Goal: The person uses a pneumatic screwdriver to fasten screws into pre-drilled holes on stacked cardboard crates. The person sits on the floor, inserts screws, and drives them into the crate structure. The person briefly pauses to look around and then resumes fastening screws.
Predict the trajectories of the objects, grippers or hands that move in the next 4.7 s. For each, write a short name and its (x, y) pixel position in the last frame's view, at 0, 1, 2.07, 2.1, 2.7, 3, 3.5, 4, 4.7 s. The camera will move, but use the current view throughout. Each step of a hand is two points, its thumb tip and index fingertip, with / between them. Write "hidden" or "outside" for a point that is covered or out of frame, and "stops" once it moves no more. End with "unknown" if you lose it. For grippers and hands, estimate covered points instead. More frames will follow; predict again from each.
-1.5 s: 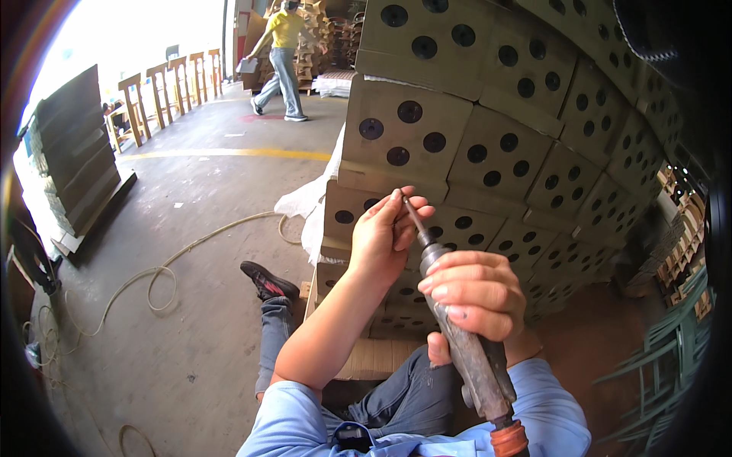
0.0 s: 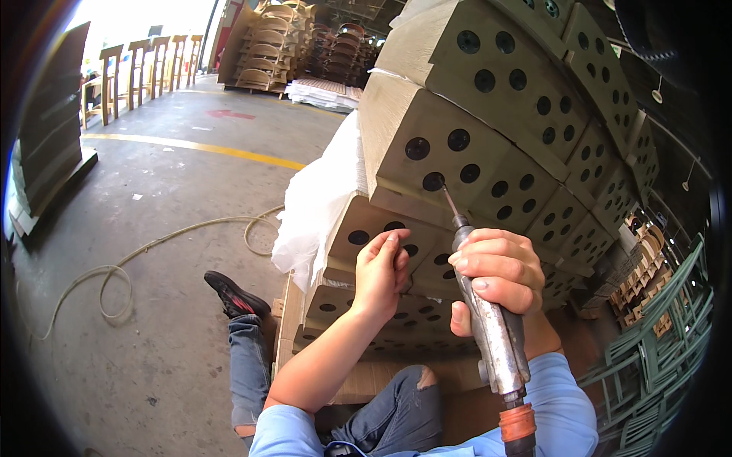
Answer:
pneumatic screwdriver with orange collar: (489, 320) (488, 301) (491, 310) (491, 311) (490, 307) (486, 309) (485, 309) (496, 331) (525, 391)
left hand: (395, 235)/(407, 234) (385, 308)/(396, 304) (377, 330)/(386, 329) (377, 331)/(385, 329) (375, 329)/(383, 328) (375, 330)/(382, 329) (375, 333)/(380, 330) (354, 303)/(358, 305) (374, 229)/(383, 232)
right hand: (445, 300)/(479, 289) (443, 287)/(476, 269) (445, 291)/(484, 280) (445, 289)/(484, 280) (446, 290)/(485, 276) (442, 292)/(484, 282) (440, 293)/(478, 283) (450, 314)/(495, 307) (483, 414)/(533, 395)

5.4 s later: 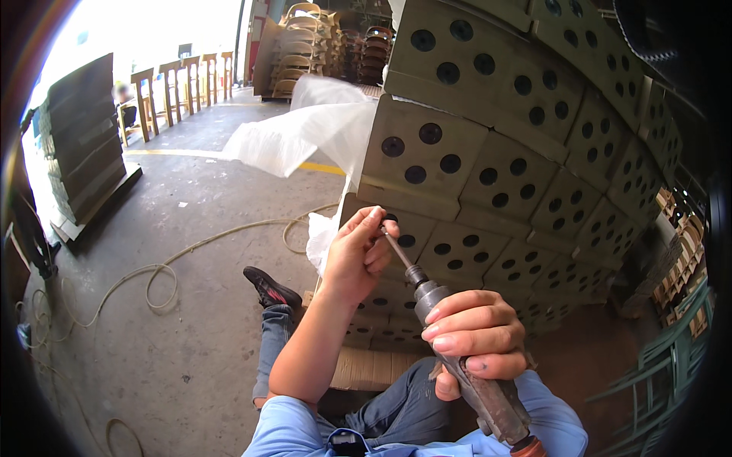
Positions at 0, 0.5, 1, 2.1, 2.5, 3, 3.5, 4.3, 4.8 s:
pneumatic screwdriver with orange collar: (470, 366) (449, 316) (407, 293) (384, 261) (400, 292) (479, 349) (484, 329) (472, 330) (473, 330)
small dark screw: (381, 226) (395, 162) (396, 156) (336, 154) hidden hidden hidden hidden hidden
left hand: (371, 211)/(382, 213) (391, 167)/(409, 166) (391, 161)/(408, 160) (387, 310)/(388, 303) (381, 338)/(381, 330) (355, 285)/(361, 284) (361, 359)/(363, 364) (341, 323)/(347, 328) (346, 317)/(350, 327)
right hand: (427, 373)/(471, 365) (402, 293)/(442, 289) (371, 263)/(391, 259) (351, 239)/(368, 225) (366, 272)/(385, 257) (444, 368)/(490, 331) (484, 325)/(488, 303) (483, 330)/(481, 306) (480, 329)/(481, 305)

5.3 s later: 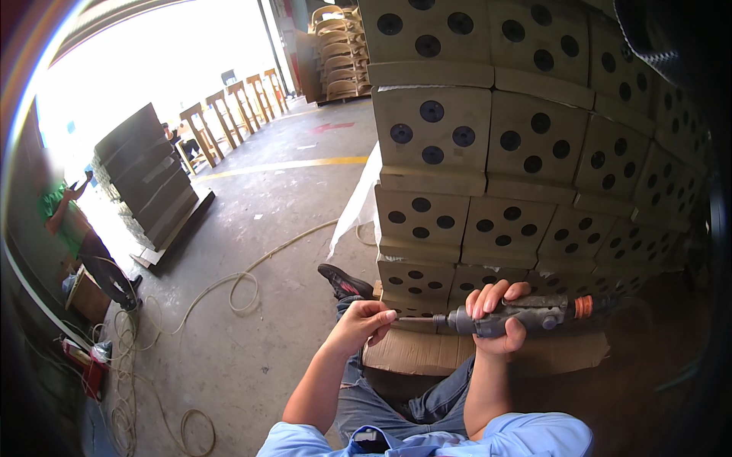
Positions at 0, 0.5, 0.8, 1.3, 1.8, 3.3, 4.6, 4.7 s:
pneumatic screwdriver with orange collar: (509, 316) (518, 352) (463, 366) (390, 297) (380, 273) (375, 240) (407, 383) (396, 390)
small dark screw: (395, 319) (406, 285) (413, 220) (407, 133) (413, 129) (323, 156) hidden hidden
left hand: (395, 311)/(390, 325) (408, 270)/(392, 287) (406, 204)/(407, 226) (408, 140)/(427, 138) (412, 136)/(431, 132) (412, 221)/(425, 222) outside outside
right hand: (513, 324)/(511, 294) (507, 382)/(517, 351) (431, 374)/(453, 367) (370, 267)/(366, 268) (365, 247)/(357, 239) (356, 221)/(359, 205) (381, 388)/(388, 363) (370, 393)/(371, 372)

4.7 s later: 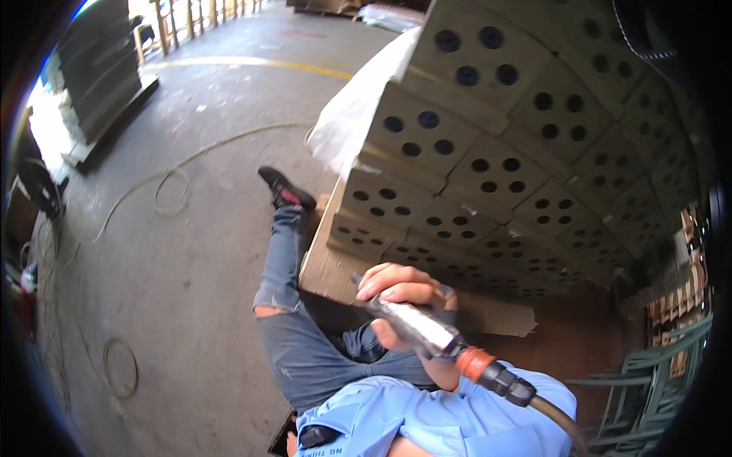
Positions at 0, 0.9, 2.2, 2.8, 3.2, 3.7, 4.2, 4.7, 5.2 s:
pneumatic screwdriver with orange collar: (412, 323) (431, 311) (575, 303) (571, 299) (596, 300) (620, 221) (606, 183) (607, 162) (599, 146)
small dark screw: hidden hidden (421, 171) (445, 183) (496, 151) (538, 73) (529, 64) (521, 29) (514, 29)
left hand: (295, 422)/(288, 414) (263, 400)/(261, 396) (414, 165)/(433, 168) (433, 172)/(456, 180) (483, 133)/(505, 150) (532, 73)/(556, 87) (526, 69)/(549, 81) (504, 112)/(523, 128) (496, 122)/(513, 137)
right hand: (371, 323)/(387, 296) (396, 311)/(414, 286) (565, 327)/(588, 287) (564, 325)/(580, 293) (572, 318)/(609, 301) (584, 186)/(635, 195) (564, 137)/(616, 139) (564, 121)/(618, 122) (552, 106)/(602, 99)

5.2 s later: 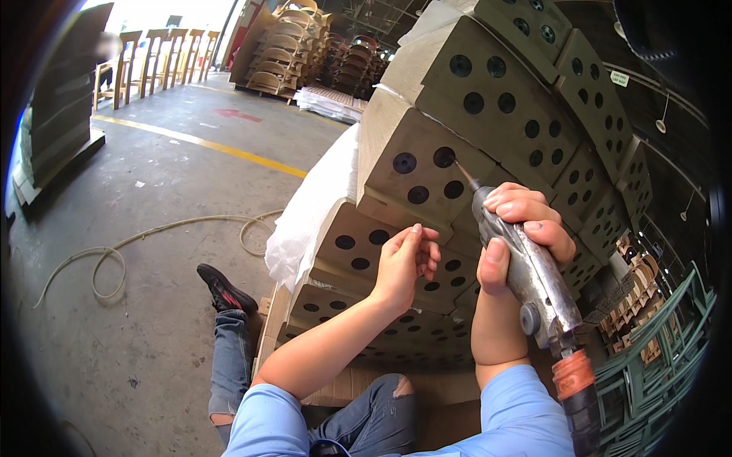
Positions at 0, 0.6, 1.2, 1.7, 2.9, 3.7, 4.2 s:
pneumatic screwdriver with orange collar: (532, 272) (521, 262) (557, 337) (567, 329) (527, 284) (501, 261) (509, 270)
small dark screw: hidden (411, 206) (439, 184) (448, 188) (444, 162) (426, 157) hidden
left hand: (417, 226)/(434, 237) (422, 211)/(431, 208) (425, 176)/(439, 180) (437, 179)/(452, 184) (421, 180)/(437, 185) (420, 200)/(431, 203) (396, 237)/(407, 238)
right hand: (487, 239)/(537, 228) (477, 226)/(521, 217) (537, 366)/(590, 335) (550, 354)/(591, 320) (476, 266)/(529, 242) (453, 238)/(495, 218) (470, 260)/(518, 228)

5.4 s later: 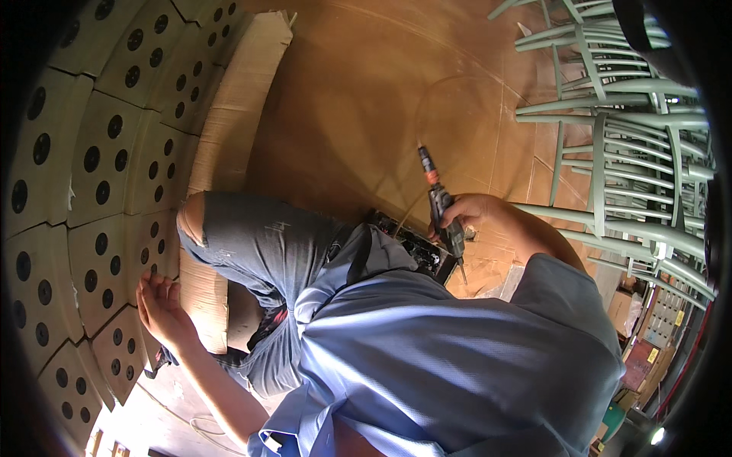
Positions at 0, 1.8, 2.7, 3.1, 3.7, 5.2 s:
black screw tray: (409, 246) (376, 304) (396, 295) (405, 291) (415, 410) hidden
left hand: (142, 288)/(146, 274) (362, 333)/(369, 330) (380, 303)/(380, 300) (357, 337)/(358, 330) (430, 420)/(430, 408) outside
right hand: (441, 226)/(433, 225) (152, 430)/(144, 425) (157, 430)/(152, 426) (178, 441)/(174, 437) outside outside

